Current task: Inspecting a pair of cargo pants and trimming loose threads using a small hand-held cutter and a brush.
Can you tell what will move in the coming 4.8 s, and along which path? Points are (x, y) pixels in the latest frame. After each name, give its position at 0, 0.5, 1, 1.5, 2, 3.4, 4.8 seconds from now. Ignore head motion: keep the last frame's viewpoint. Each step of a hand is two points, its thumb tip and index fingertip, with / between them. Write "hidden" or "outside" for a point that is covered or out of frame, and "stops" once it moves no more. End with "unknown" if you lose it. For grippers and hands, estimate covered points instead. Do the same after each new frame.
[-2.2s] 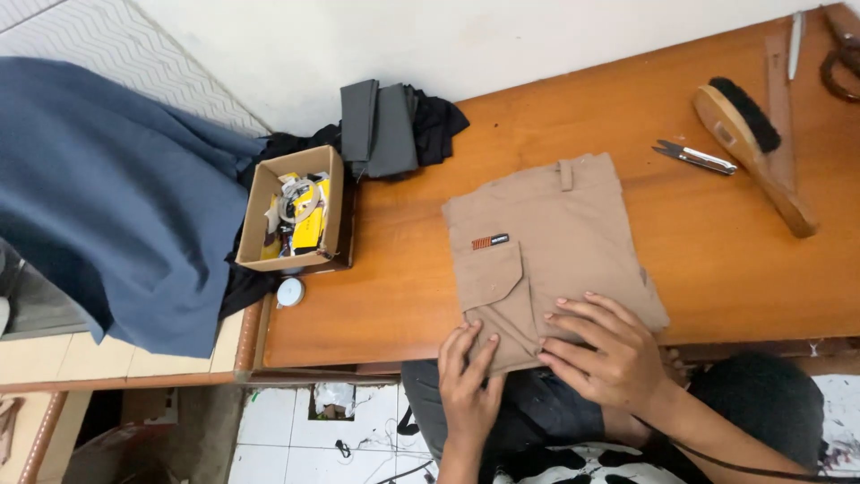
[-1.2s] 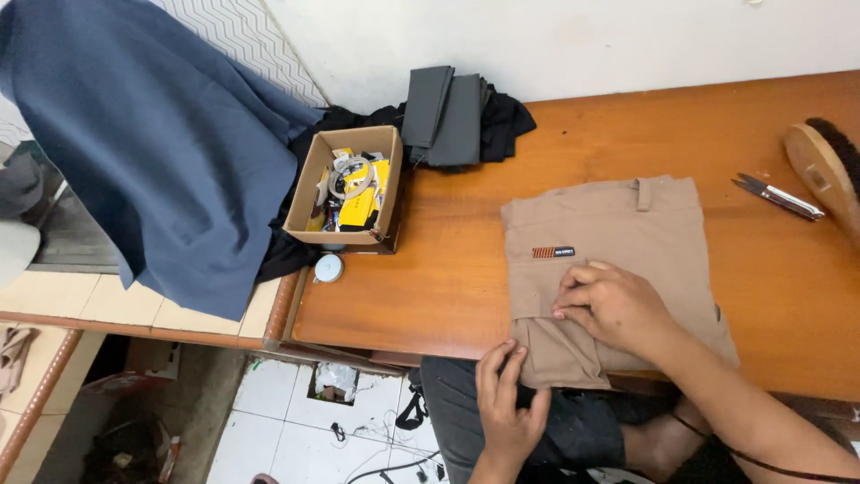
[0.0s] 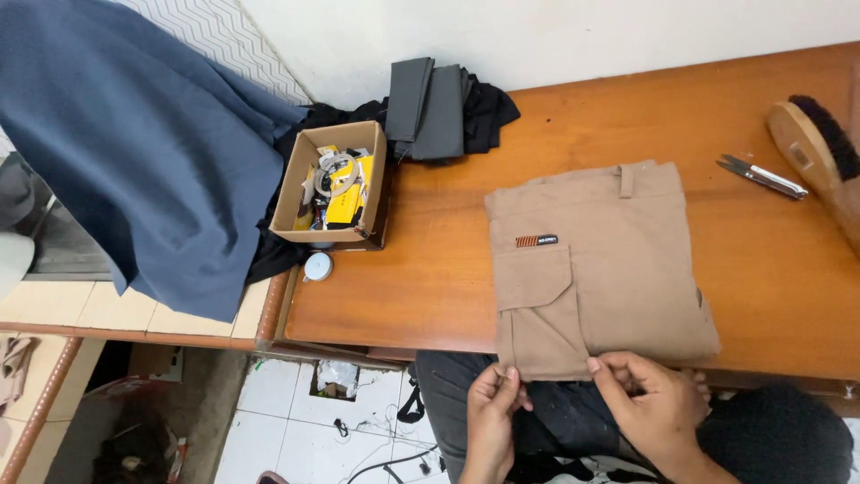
folded tan cargo pants: (598, 269) (594, 262) (595, 261) (596, 263) (599, 264) (607, 266) (659, 311)
small metal thread snips: (763, 176) (763, 176) (763, 176) (763, 176) (763, 176) (779, 168) (690, 382)
left hand: (515, 368)/(514, 388) (587, 365)/(568, 322) (559, 376)/(574, 360) (500, 322)/(499, 306) (507, 310)/(510, 308) (538, 290)/(523, 294) (651, 400)/(642, 345)
right hand: (598, 361)/(598, 369) (534, 274)/(521, 231) (540, 270)/(523, 232) (549, 279)/(525, 251) (551, 280)/(530, 251) (814, 179)/(831, 141) (679, 395)/(683, 358)

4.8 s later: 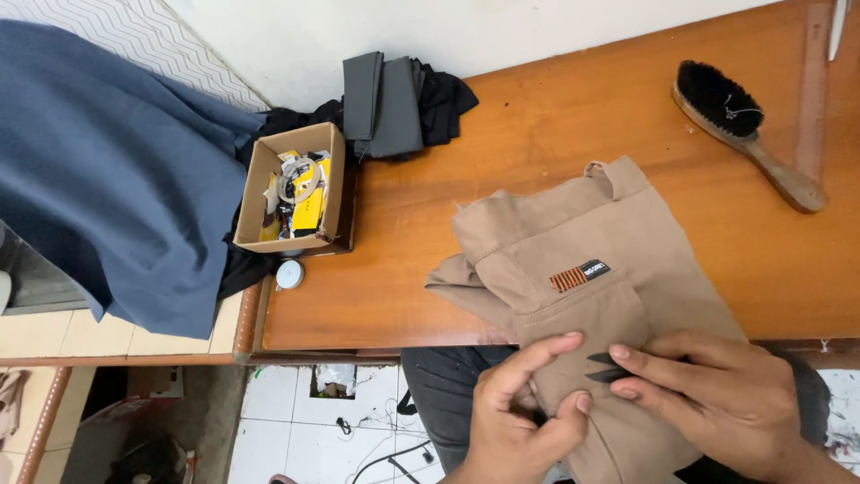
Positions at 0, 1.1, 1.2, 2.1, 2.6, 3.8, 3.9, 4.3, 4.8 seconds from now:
folded tan cargo pants: (591, 302) (586, 305) (584, 306) (578, 304) (575, 304) (535, 299) (533, 301) (536, 299) (539, 286)
small metal thread snips: (629, 370) (604, 366) (602, 365) (651, 351) (577, 365) (649, 267) (648, 271) (612, 246) (599, 202)
left hand: (588, 393)/(576, 338) (574, 390)/(565, 342) (571, 389)/(564, 342) (567, 384)/(560, 331) (571, 384)/(546, 303) (461, 324)/(425, 297) (458, 313)/(431, 297) (437, 259)/(415, 265) (433, 247)/(420, 229)
right hand: (617, 384)/(617, 348) (601, 383)/(602, 353) (601, 381)/(597, 351) (627, 351)/(621, 330) (581, 377)/(572, 345) (630, 265)/(659, 262) (625, 262)/(653, 280) (573, 249)/(611, 252) (567, 213)/(605, 221)

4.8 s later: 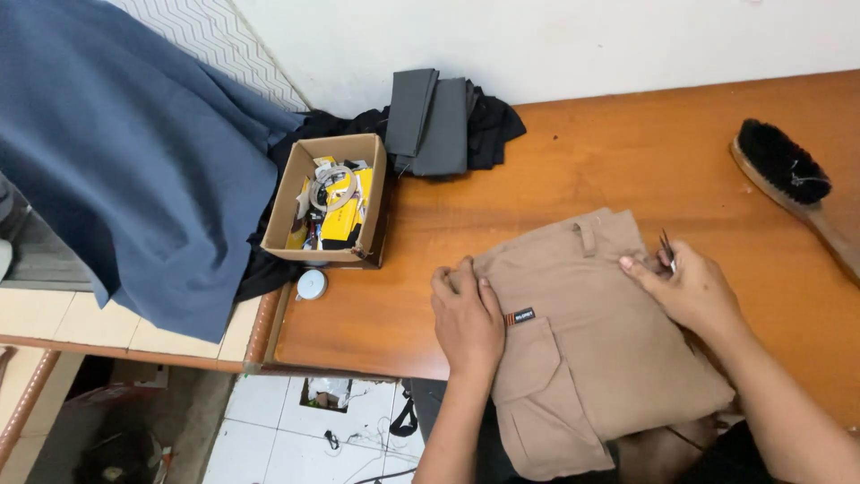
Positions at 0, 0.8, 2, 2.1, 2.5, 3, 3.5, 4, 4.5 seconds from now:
folded tan cargo pants: (591, 336) (593, 335) (580, 346) stops
small metal thread snips: (669, 258) (606, 200) (575, 245) (577, 245) (581, 244) (564, 315) (576, 318) (565, 319) (563, 318)
left hand: (481, 280)/(468, 258) (506, 236)/(502, 248) (539, 329)/(543, 319) (541, 325)/(546, 320) (535, 311)/(539, 313) (520, 326)/(523, 326) (537, 325)/(540, 325) stops
right hand: (626, 262)/(664, 275) (585, 203)/(605, 202) (557, 247)/(573, 246) (558, 246)/(575, 246) (557, 253)/(573, 246) (557, 317)/(549, 302) (560, 321)/(554, 303) (559, 325)/(555, 316) (557, 323)/(550, 320)

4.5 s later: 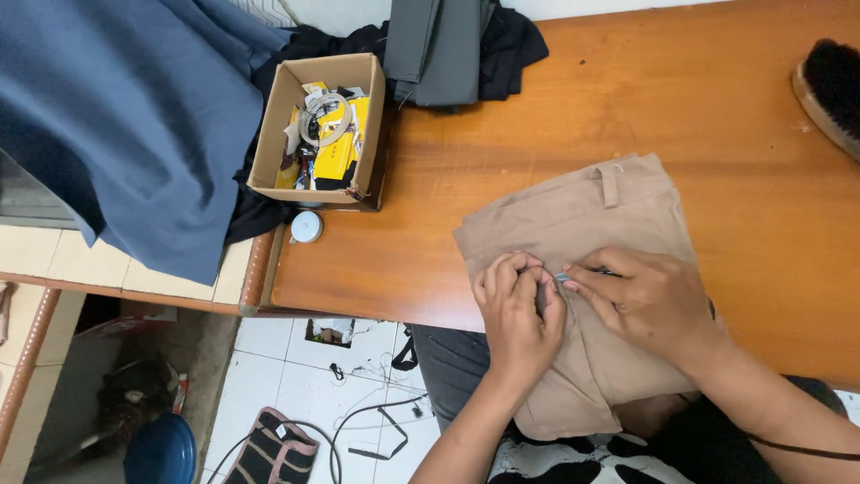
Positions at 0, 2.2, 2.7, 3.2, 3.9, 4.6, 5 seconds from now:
small metal thread snips: (580, 276) (764, 254) stops
left hand: (549, 287)/(547, 285) (493, 289)/(497, 254) (478, 363)/(430, 342) (524, 455)/(454, 419) (530, 456)/(530, 435) (543, 433)/(536, 449) (502, 461)/(494, 446)

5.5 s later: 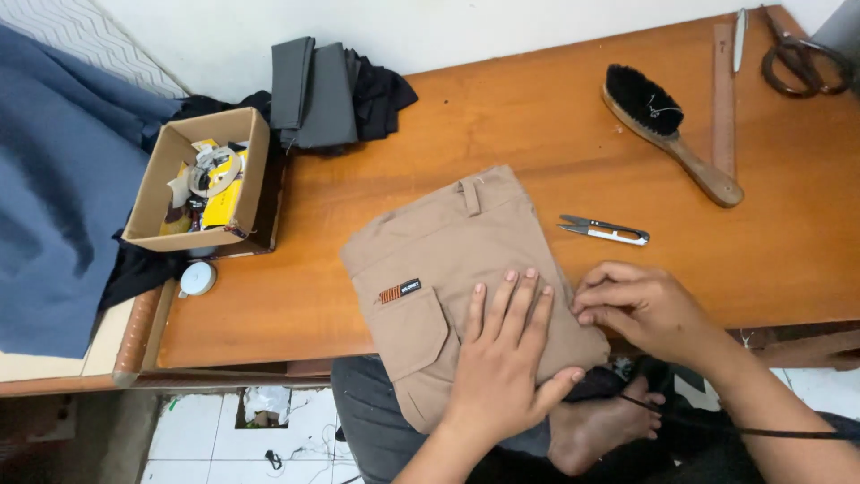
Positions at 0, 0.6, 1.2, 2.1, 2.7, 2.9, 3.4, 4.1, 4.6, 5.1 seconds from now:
small metal thread snips: (605, 231) (605, 231) (605, 231) (641, 264) (604, 319) (609, 317) (599, 314) (616, 331) (623, 331) (616, 340)
left hand: (582, 369)/(549, 292) (595, 365)/(566, 288) (606, 340)/(567, 285) (585, 292)/(583, 301) (588, 293)/(589, 300) (588, 292)/(589, 300) (585, 289)/(586, 299) (576, 297)/(579, 312) (590, 306)/(592, 307) (593, 312)/(595, 308)
right hand: (581, 316)/(569, 310) (603, 298)/(587, 308) (609, 290)/(591, 292) (654, 270)/(636, 250) (619, 321)/(604, 305) (625, 317)/(610, 300) (620, 312)/(603, 298) (610, 328)/(590, 311) (608, 320)/(604, 328) (611, 332)/(598, 323)

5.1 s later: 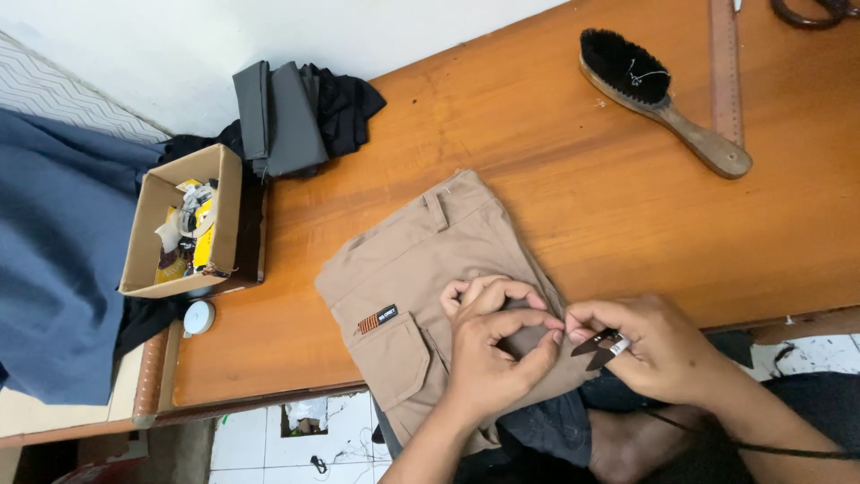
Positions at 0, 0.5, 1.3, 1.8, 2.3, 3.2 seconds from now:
folded tan cargo pants: (450, 302) (451, 304) (449, 298) (451, 298) (450, 300) (437, 323)
small metal thread snips: (609, 346) (632, 311) (600, 329) (598, 329) (633, 327) (588, 311)
left hand: (558, 331)/(562, 327) (565, 332)/(562, 335) (543, 313)/(544, 322) (546, 314)/(547, 322) (521, 304)/(525, 320) (461, 404)/(507, 374)
right hand: (593, 344)/(576, 337) (591, 315)/(583, 321) (615, 324)/(604, 317) (610, 324)/(608, 327) (615, 370)/(578, 309) (550, 351)/(581, 317)

